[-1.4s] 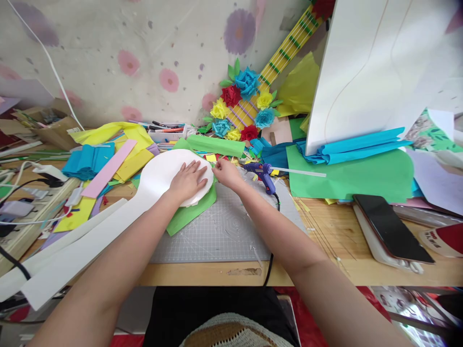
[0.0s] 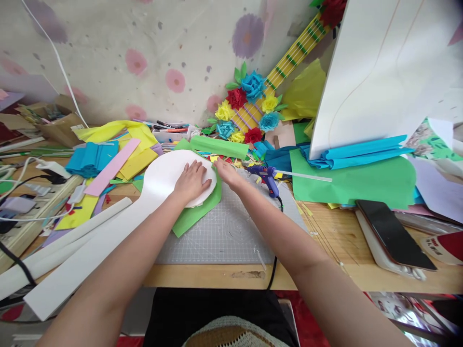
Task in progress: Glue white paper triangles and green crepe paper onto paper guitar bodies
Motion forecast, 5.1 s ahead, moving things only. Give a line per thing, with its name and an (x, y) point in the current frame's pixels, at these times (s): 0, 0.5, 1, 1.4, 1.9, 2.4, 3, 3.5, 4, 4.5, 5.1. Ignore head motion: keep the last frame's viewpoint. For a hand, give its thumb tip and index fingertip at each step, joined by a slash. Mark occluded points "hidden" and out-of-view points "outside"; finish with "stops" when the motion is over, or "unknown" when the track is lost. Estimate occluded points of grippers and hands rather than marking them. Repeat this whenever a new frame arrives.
right hand: (215, 161)/(212, 161) (222, 172)/(223, 171) (211, 175)/(212, 178) (219, 174)/(220, 175) (211, 175)/(210, 176) (204, 172)/(207, 175) (214, 174)/(212, 158) (214, 170)/(211, 155) (223, 175)/(217, 158) (213, 188)/(215, 164) (221, 182)/(218, 175)

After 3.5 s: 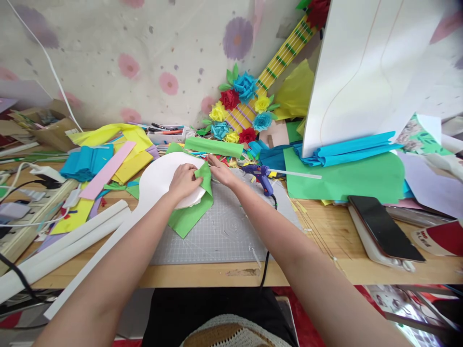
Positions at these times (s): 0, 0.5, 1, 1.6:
left hand: (200, 177)/(199, 178) (200, 176)/(199, 176) (200, 174)/(198, 173) (204, 181)/(206, 173)
right hand: (209, 171)/(206, 156) (219, 175)/(212, 159) (208, 188)/(210, 164) (216, 182)/(214, 175)

